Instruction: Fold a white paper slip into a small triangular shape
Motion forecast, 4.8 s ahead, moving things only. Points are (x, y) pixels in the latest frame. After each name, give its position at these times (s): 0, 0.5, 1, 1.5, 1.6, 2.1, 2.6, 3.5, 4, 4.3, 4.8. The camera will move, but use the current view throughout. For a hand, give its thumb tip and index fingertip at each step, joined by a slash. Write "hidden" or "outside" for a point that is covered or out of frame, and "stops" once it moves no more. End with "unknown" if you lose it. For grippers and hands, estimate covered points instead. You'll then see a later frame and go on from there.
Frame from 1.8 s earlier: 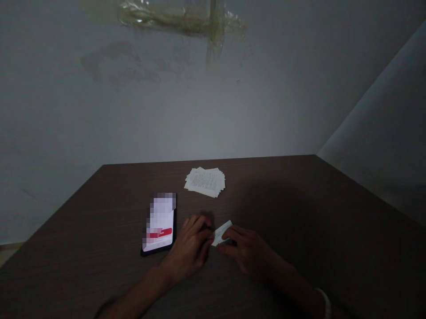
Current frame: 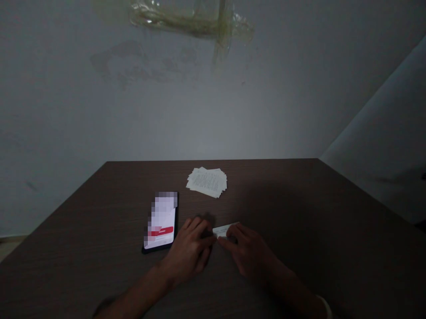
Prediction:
left hand: (207, 246)/(219, 242) (209, 244)/(219, 242) (208, 243)/(218, 241) (209, 243)/(217, 242) (209, 244)/(218, 243) (209, 247)/(221, 242) (211, 246)/(219, 240) (218, 254)/(226, 245) (217, 248)/(223, 241) (218, 249)/(222, 242) (216, 246)/(218, 246)
right hand: (230, 249)/(217, 239) (232, 249)/(217, 240) (232, 250)/(216, 239) (232, 249)/(218, 241) (232, 249)/(218, 241) (234, 248)/(219, 243) (236, 252)/(221, 247) (238, 232)/(234, 228) (234, 236)/(231, 234) (234, 236)/(230, 233) (235, 246)/(230, 245)

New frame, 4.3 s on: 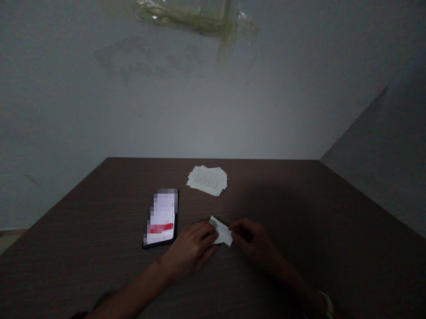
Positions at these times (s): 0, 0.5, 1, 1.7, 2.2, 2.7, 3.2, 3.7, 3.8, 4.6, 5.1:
left hand: (217, 246)/(221, 239) (215, 243)/(217, 244) (215, 249)/(220, 248) (215, 256)/(225, 247) (214, 255)/(228, 245) (215, 255)/(230, 243) (215, 255)/(229, 241) (216, 253)/(226, 247) (216, 254)/(226, 247) (210, 232)/(217, 226) (213, 235)/(215, 237)
right hand: (233, 234)/(229, 231) (233, 243)/(229, 243) (232, 240)/(229, 239) (231, 237)/(229, 240) (236, 236)/(232, 237) (241, 247)/(231, 242) (240, 247)/(228, 242) (237, 242)/(230, 239) (235, 239)/(231, 240) (233, 231)/(227, 221) (228, 235)/(232, 234)

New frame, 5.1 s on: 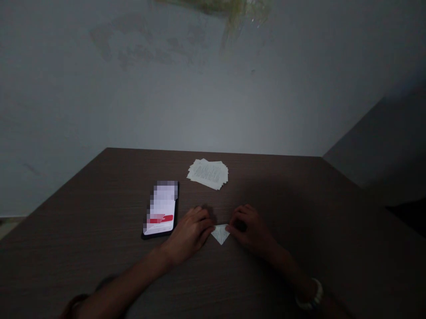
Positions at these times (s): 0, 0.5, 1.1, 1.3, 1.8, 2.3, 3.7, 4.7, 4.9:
left hand: (213, 228)/(215, 230) (213, 228)/(215, 232) (212, 233)/(217, 233) (210, 233)/(215, 233) (211, 244)/(210, 242) (213, 243)/(217, 235) (211, 238)/(219, 226) (210, 234)/(211, 235) (211, 232)/(212, 234)
right hand: (228, 228)/(232, 227) (227, 228)/(224, 229) (230, 232)/(226, 232) (229, 232)/(225, 232) (229, 236)/(223, 230) (227, 235)/(219, 230) (236, 232)/(229, 228) (230, 228)/(232, 228) (230, 229)/(231, 226)

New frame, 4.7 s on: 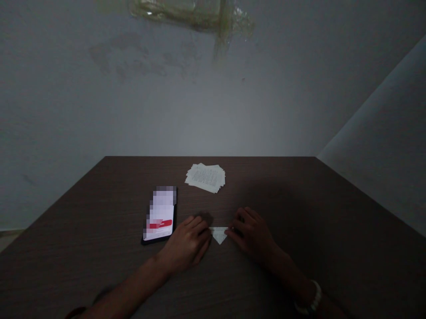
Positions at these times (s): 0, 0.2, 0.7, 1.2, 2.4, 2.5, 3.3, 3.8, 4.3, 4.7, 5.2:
left hand: (209, 238)/(210, 239) (210, 235)/(211, 237) (209, 232)/(212, 232) (208, 232)/(213, 230) (207, 229)/(210, 233) (207, 230)/(211, 232) (209, 234)/(209, 239) (207, 237)/(208, 241) (206, 239)/(208, 243) (206, 236)/(204, 240) (209, 240)/(205, 245)
right hand: (228, 230)/(231, 230) (229, 231)/(230, 228) (230, 229)/(231, 232) (228, 242)/(223, 244) (224, 242)/(213, 232) stops

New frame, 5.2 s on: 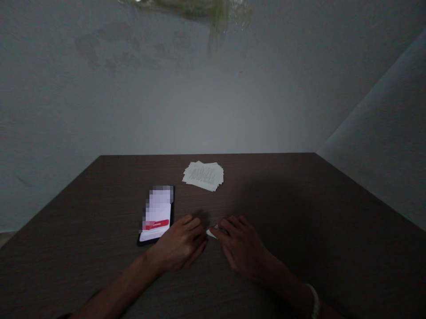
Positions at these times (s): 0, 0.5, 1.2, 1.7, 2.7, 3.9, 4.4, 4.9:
small folded white paper slip: (212, 232) (212, 233) (220, 239) (212, 239) (216, 235) (218, 232) (217, 234) (216, 235)
left hand: (207, 239)/(203, 244) (206, 240)/(203, 244) (207, 240)/(216, 232) (211, 250)/(216, 231) (212, 253)/(215, 241) (209, 244)/(214, 240) (209, 241)/(213, 243) (208, 239)/(210, 243)
right hand: (221, 243)/(210, 232) (222, 243)/(210, 231) (226, 237)/(215, 230) (226, 246)/(215, 240) (228, 240)/(222, 237) (227, 238)/(221, 233) (222, 237)/(220, 237) (223, 240)/(217, 238)

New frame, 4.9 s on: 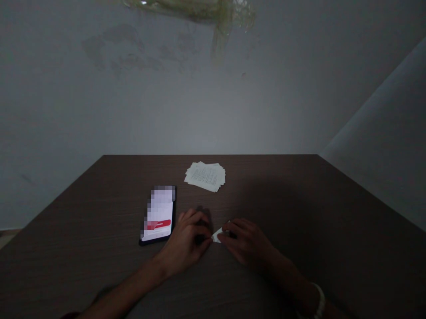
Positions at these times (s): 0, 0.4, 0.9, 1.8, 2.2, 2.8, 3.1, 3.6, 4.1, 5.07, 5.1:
small folded white paper slip: (218, 236) (217, 237) (217, 236) (221, 228) (221, 228) (222, 228) (221, 233) (220, 233) (218, 229) stops
left hand: (210, 239)/(211, 243) (208, 237)/(211, 240) (204, 235)/(209, 238) (205, 239)/(218, 230) (205, 238)/(215, 228) (205, 239)/(218, 229) (211, 233)/(211, 236) (211, 232)/(212, 228) (207, 228)/(210, 230) stops
right hand: (225, 242)/(219, 239) (225, 247)/(218, 242) (225, 250)/(213, 243) (229, 240)/(218, 234) (230, 241)/(217, 232) (232, 242)/(219, 233) (232, 230)/(225, 226) (232, 228)/(230, 229) (233, 227)/(230, 231) stops

